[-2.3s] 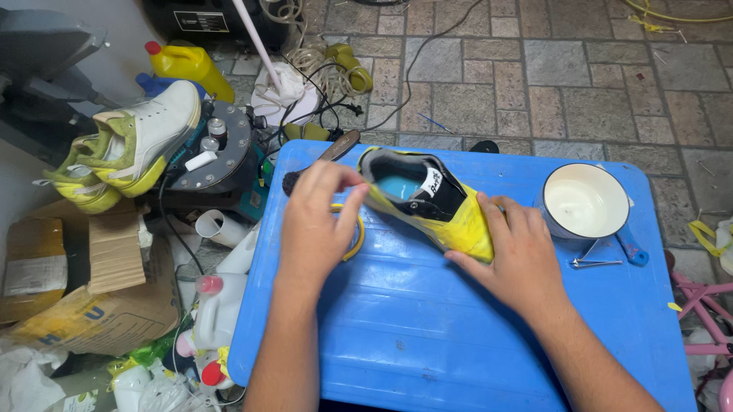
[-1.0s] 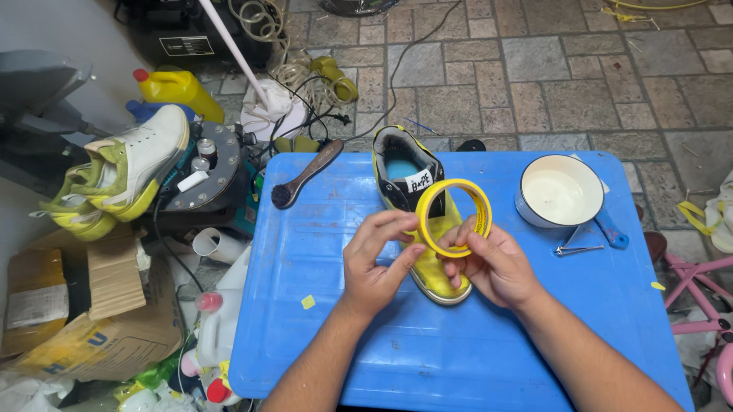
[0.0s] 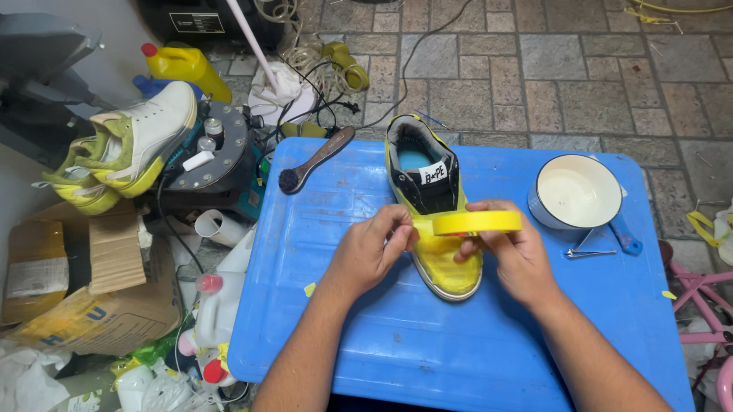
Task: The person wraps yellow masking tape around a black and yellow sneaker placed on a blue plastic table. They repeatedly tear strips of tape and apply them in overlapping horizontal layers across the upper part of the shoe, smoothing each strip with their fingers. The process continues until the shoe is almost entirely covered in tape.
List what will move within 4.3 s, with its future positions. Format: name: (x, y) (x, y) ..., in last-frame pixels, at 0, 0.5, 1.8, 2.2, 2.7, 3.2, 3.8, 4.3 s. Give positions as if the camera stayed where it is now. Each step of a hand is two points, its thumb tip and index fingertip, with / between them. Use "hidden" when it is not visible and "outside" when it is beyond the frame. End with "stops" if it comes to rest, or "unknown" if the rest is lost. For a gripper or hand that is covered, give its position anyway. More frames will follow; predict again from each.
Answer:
yellow masking tape roll: (476, 223) (470, 238) (476, 229) (478, 230) (476, 236) (488, 224) (487, 228) (498, 216)
left hand: (409, 231)/(407, 224) (419, 228)/(403, 215) (397, 209)/(382, 197) (399, 209)/(388, 201) (422, 219)/(417, 172) (418, 215)/(413, 181) (435, 215)/(414, 181) (434, 214)/(411, 181)
right hand: (487, 229)/(477, 215) (479, 215)/(472, 207) (492, 205)/(485, 204) (492, 205)/(485, 204) (477, 211)/(486, 204) (491, 201)/(489, 196) (485, 210)/(492, 199) (498, 200)/(489, 197)

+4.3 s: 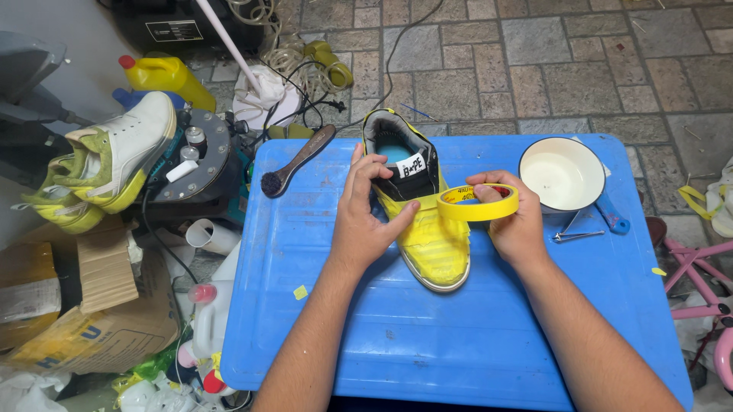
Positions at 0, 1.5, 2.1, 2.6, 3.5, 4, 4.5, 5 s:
small yellow utility knife: hidden (493, 232) hidden hidden hidden hidden (497, 236) (451, 235)
left hand: (414, 205)/(387, 173) (431, 205)/(436, 180) (425, 215)/(418, 195) (423, 212)/(418, 195) (452, 211)/(460, 195) (439, 207)/(450, 204) stops
right hand: (478, 186)/(470, 184) (483, 185)/(488, 180) (469, 200)/(468, 194) (488, 206)/(480, 201) (482, 200)/(482, 195) (484, 212)/(493, 184) (492, 240)/(509, 233) (450, 250)/(464, 251)

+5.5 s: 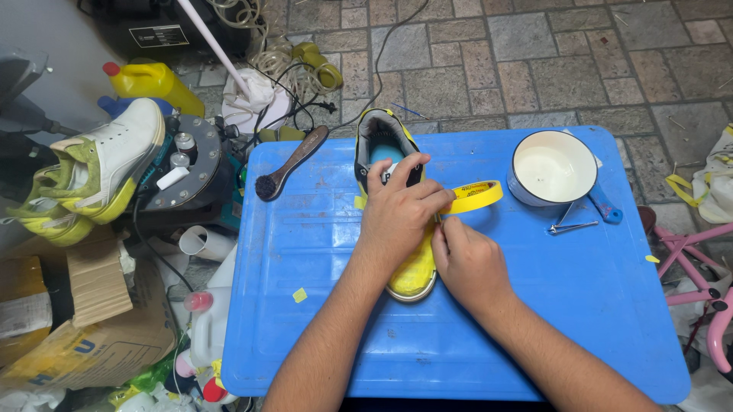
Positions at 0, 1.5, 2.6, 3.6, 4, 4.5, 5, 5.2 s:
yellow masking tape roll: (471, 197) (340, 149) (285, 220) stops
small yellow utility knife: (440, 222) (470, 229) (474, 236) (474, 236) (474, 236) (474, 236) hidden hidden
left hand: (440, 207)/(446, 200) (308, 179)/(317, 167) (385, 213)/(354, 217) (374, 217)/(361, 219) (367, 240)/(362, 221) (361, 240)/(353, 223) (349, 219)/(335, 201) (390, 218)/(360, 191)
right hand: (438, 232)/(447, 235) (468, 239)/(486, 234) (412, 252)/(405, 213) (412, 250)/(409, 222) (434, 239)/(431, 222) (440, 253)/(437, 240) (428, 251)/(416, 215) (411, 248)/(403, 216)

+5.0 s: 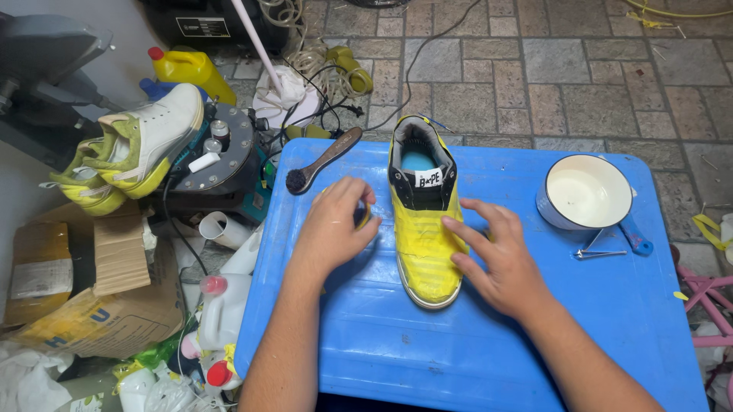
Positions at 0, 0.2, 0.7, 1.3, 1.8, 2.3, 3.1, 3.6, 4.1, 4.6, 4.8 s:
yellow masking tape roll: (362, 215) (362, 215) (362, 215) (362, 215) (362, 215) (362, 215) (362, 215) (362, 215) (349, 204) (472, 236) (493, 212)
left hand: (378, 220)/(367, 200) (421, 223)/(395, 192) (396, 220)/(393, 195) (399, 219)/(395, 195) (413, 227)/(394, 196) (423, 232)/(396, 190) (419, 231)/(396, 190) (395, 233)/(384, 216) (365, 228)/(355, 204) (424, 257)/(424, 228) (426, 230)/(425, 206)
right hand: (455, 259)/(447, 222) (438, 254)/(434, 222) (437, 263)/(428, 225) (444, 253)/(442, 225) (465, 244)/(460, 227) (454, 252)/(452, 226) (446, 254)/(444, 226) (441, 267)/(429, 240) (453, 261)/(454, 230) (483, 261)/(474, 230) (504, 239)/(492, 222)

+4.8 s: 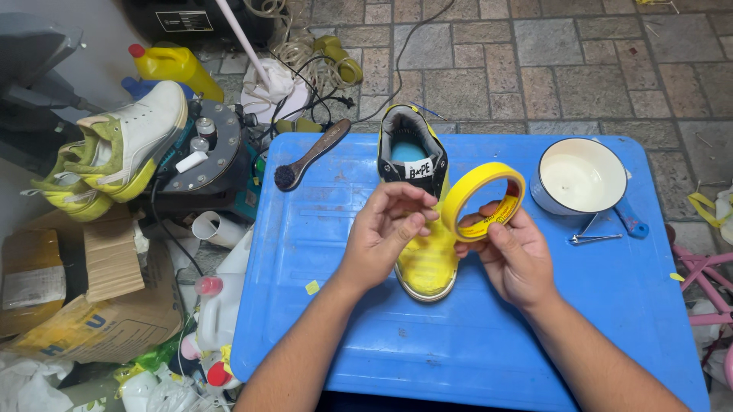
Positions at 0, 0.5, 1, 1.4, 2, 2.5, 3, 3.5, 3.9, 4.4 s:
yellow masking tape roll: (482, 201) (467, 199) (482, 203) (478, 251) (480, 247) (466, 200) (451, 223) (442, 238) (456, 228) (468, 217)
left hand: (419, 222)/(417, 198) (430, 231)/(429, 220) (408, 218)/(407, 205) (412, 239)/(416, 209) (416, 233)/(419, 213) (357, 183)/(322, 178) (367, 180)/(344, 178) (370, 182)/(348, 180) (370, 182)/(349, 181) (375, 183)/(357, 186)
right hand: (499, 228)/(487, 211) (487, 227)/(473, 217) (500, 223)/(497, 205) (487, 225)/(488, 215) (476, 214)/(462, 208) (489, 174)/(489, 183) (450, 211)/(478, 211) (452, 220)/(472, 218) (462, 214)/(480, 210) (474, 201)/(489, 197)

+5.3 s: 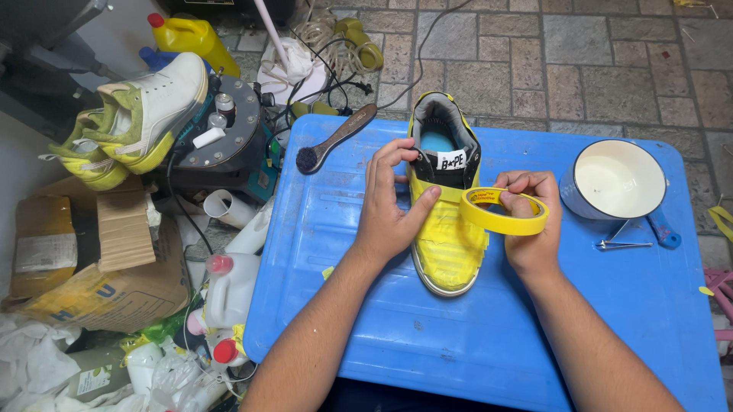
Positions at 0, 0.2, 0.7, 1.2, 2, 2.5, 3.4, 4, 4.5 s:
yellow masking tape roll: (504, 211) (504, 210) (504, 208) (501, 203) (513, 203) (516, 201) (509, 198) (507, 197) (517, 195)
left hand: (435, 191)/(413, 153) (436, 187)/(413, 140) (451, 194)/(452, 142) (445, 196)/(444, 154) (447, 209)/(438, 173) (458, 205)/(441, 171) (456, 202)/(441, 163) (484, 185)/(482, 134) (513, 206)/(510, 190)
right hand: (510, 196)/(516, 189) (510, 197)/(514, 189) (497, 193)/(508, 190) (497, 190)/(505, 187) (520, 185)/(522, 182) (521, 189)/(519, 186) (518, 194)/(519, 185) (527, 195)/(529, 184) (517, 205)/(545, 171)

